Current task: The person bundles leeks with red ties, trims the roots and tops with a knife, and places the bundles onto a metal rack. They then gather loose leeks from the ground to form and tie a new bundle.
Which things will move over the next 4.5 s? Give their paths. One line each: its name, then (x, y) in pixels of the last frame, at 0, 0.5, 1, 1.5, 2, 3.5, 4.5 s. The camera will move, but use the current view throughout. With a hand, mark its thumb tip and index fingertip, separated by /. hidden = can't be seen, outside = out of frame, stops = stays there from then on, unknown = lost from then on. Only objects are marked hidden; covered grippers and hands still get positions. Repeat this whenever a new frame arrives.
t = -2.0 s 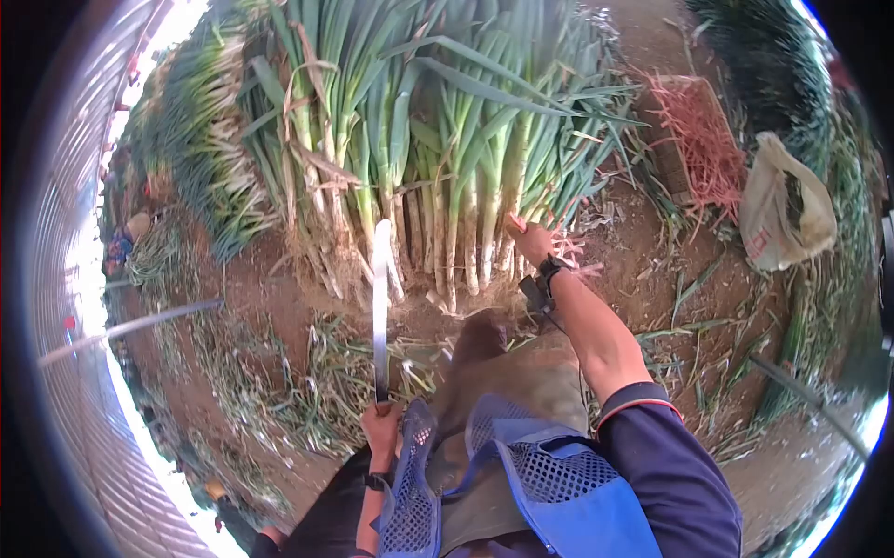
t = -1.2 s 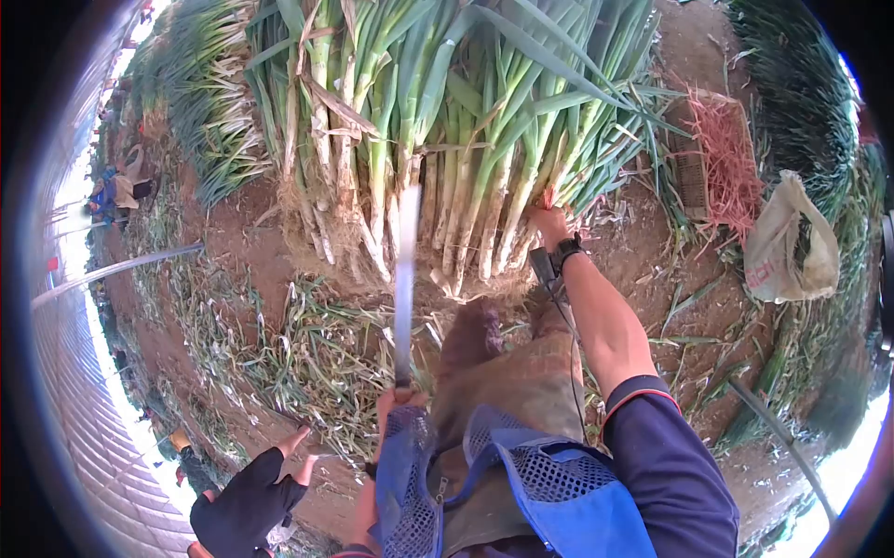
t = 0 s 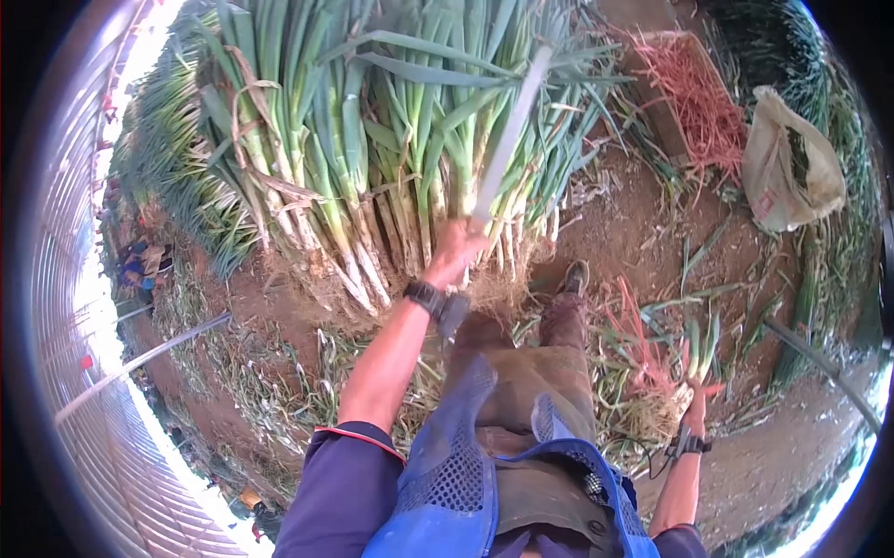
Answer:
long knife: (511, 137) (421, 303) (368, 360) (384, 319) (541, 224) (862, 215) (867, 262)
small bunch of leeks: (691, 370) (717, 265) (405, 119) (396, 143) hidden hidden hidden
red tie: (645, 356) (665, 314) (485, 226) (699, 408) (724, 335) hidden hidden
left hand: (490, 241)/(487, 227) (449, 401)/(442, 395) (428, 418)/(425, 421) (426, 391)/(422, 391) (529, 333)/(518, 336) (851, 231)/(848, 222) (867, 261)/(866, 257)
right hand: (689, 377)/(679, 373) (708, 298)/(695, 294) (466, 282)/(495, 275) (680, 441)/(689, 431) (738, 301)/(738, 292) (773, 393)/(768, 397) (839, 328)/(834, 327)

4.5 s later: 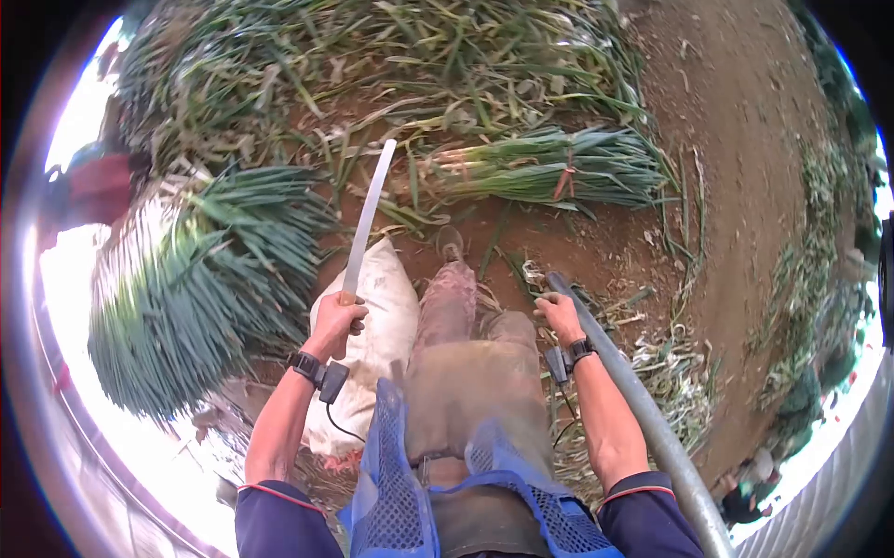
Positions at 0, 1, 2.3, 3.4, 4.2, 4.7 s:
long knife: (369, 219) (474, 133) (506, 194) (450, 501) (520, 547) outside
large bundle of leeks: (538, 167) (542, 165) (488, 249) (491, 472) (508, 541) outside
red tie: (462, 170) hidden (443, 233) hidden hidden hidden
red tie: (566, 174) (569, 161) (583, 266) hidden (481, 550) outside
left hand: (368, 309)/(363, 304) (477, 178)/(473, 174) (452, 269)/(452, 267) (503, 525)/(503, 521) (556, 545)/(558, 541) outside
right hand: (539, 302)/(537, 301) (556, 174)/(564, 177) (573, 272)/(572, 287) (514, 417)/(517, 398) (487, 552)/(487, 546) outside

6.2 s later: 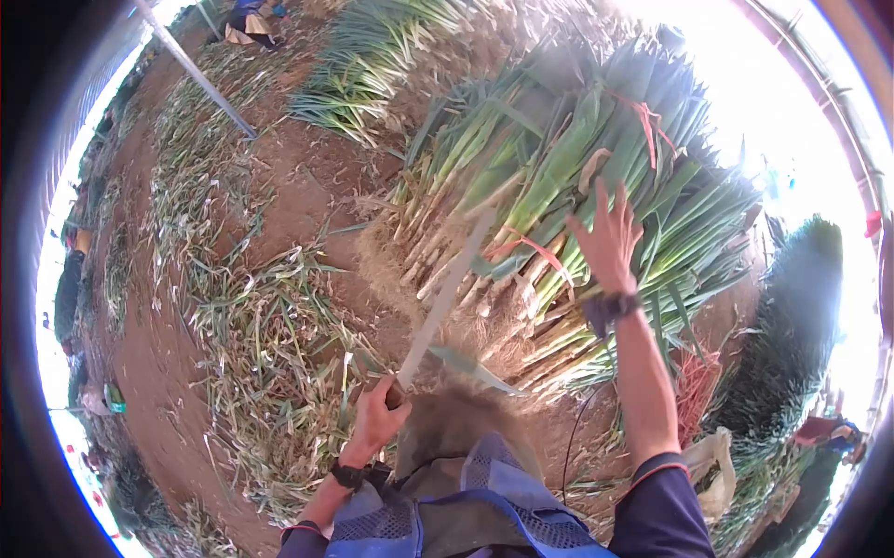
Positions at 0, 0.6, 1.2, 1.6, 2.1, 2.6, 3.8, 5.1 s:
long knife: (447, 297) (467, 312) (482, 289) (426, 325) (342, 378) (476, 228) (599, 117) (590, 144)
red tie: (531, 251) (532, 246) (533, 243) (519, 243) (540, 271) (571, 501) hidden hidden
red tie: (647, 128) (647, 128) (647, 128) (647, 128) (647, 128) (647, 128) (649, 141) (688, 171)
left hand: (407, 403)/(397, 384) (424, 409)/(419, 380) (461, 381)/(446, 357) (478, 378)/(470, 362) (380, 485)/(368, 467) (438, 349)/(422, 344) (582, 159)/(571, 155) (600, 222)/(588, 211)
right hand: (567, 225)/(599, 185) (535, 264)/(549, 257) (536, 256)/(544, 253) (532, 250)/(544, 245) (572, 287)/(565, 283) (585, 523)/(581, 525) (629, 135)/(638, 139) (713, 141)/(704, 146)

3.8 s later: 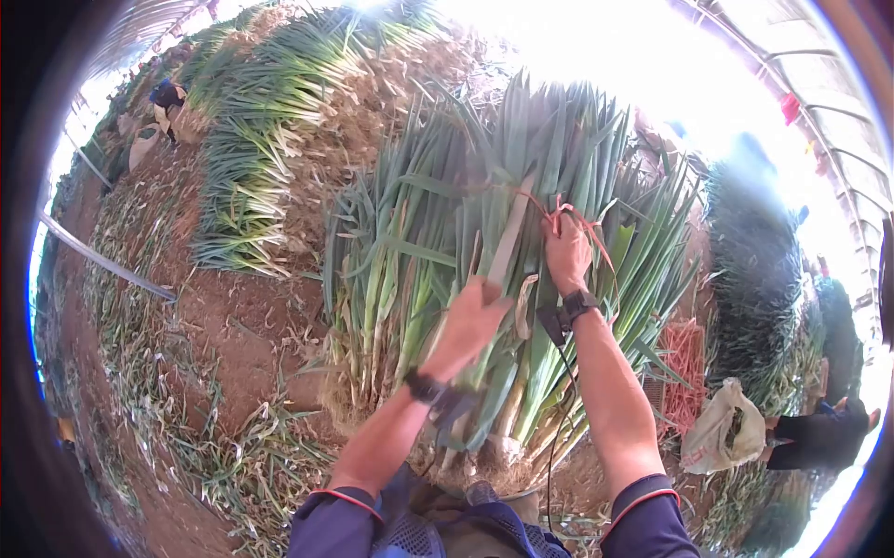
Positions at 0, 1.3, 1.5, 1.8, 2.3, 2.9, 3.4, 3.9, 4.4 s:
long knife: (508, 234) (492, 258) (499, 237) (497, 238) (497, 281) (497, 285) (615, 353) (669, 384) (688, 381)
red tie: (570, 220) (625, 249) (703, 236) (813, 282) outside outside (751, 465) hidden hidden
left hand: (507, 301)/(493, 294) (548, 350)/(531, 340) (544, 347)/(528, 337) (545, 349)/(528, 336) (532, 340)/(519, 329) (494, 324)/(477, 303) (652, 460)/(646, 458) (667, 439)/(666, 433) (697, 393)/(694, 386)
right hand: (545, 224)/(555, 220) (646, 201)/(636, 209) (752, 216)/(749, 195) (874, 339)/(877, 309) outside outside (745, 471)/(745, 468) (746, 439)/(752, 433) outside

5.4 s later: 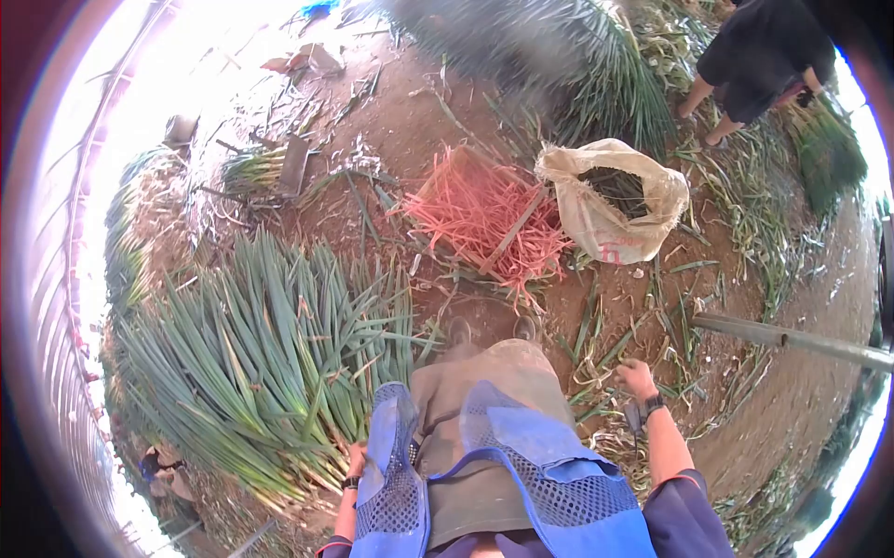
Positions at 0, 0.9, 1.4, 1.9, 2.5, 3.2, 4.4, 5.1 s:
left hand: (378, 446)/(369, 439) (388, 354)/(387, 347) (394, 397)/(393, 395) (392, 391)/(394, 391) (375, 370)/(379, 376) (324, 298)/(331, 306) (241, 259)/(250, 259) (204, 245)/(212, 248)
right hand: (617, 368)/(616, 367) (595, 411)/(596, 408) (590, 343)/(592, 338) (558, 311)/(564, 306) (524, 238)/(524, 236) (428, 137)/(436, 140) (288, 136)/(291, 138) (268, 139)/(276, 141)

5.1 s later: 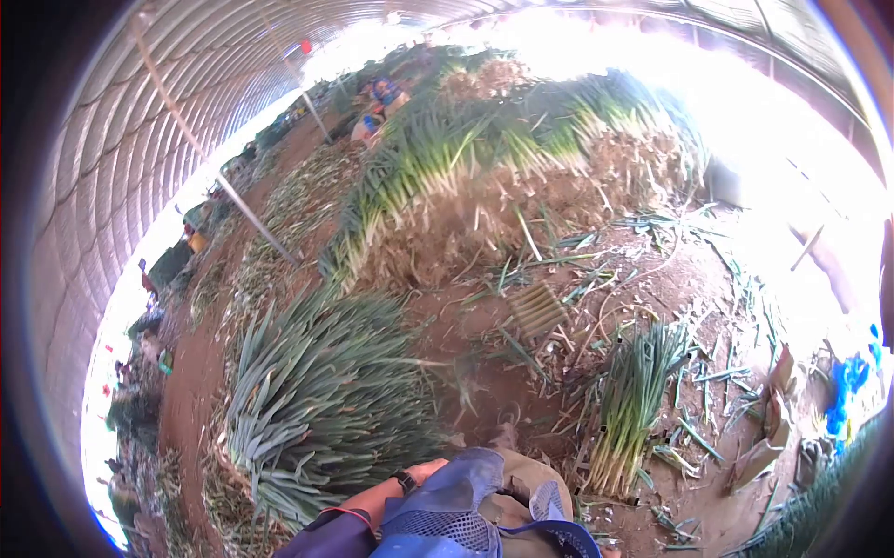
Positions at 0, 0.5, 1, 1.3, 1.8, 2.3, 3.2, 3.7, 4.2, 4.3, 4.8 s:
metal rack with trimmed leeks: (629, 412) (629, 412) (629, 412) (629, 412) (629, 412) (626, 431) (621, 444) (595, 491) (555, 524) (550, 525) (547, 525)
left hand: (451, 472)/(453, 471) (460, 401)/(457, 400) (510, 294)/(511, 293) (591, 314)/(595, 315) (620, 399)/(624, 400) (623, 434)/(626, 424) (594, 449)/(591, 444) (571, 484)/(568, 479) (527, 513)/(527, 508) (523, 517)/(523, 512) (547, 434)/(550, 439)
right hand: (595, 543)/(593, 543) (555, 549)/(555, 548) (465, 502)/(464, 503) (434, 491)/(431, 489) (523, 474)/(522, 479) (520, 412)/(497, 431) (511, 434)/(485, 448) (510, 442)/(483, 450) (512, 439)/(485, 445) stops

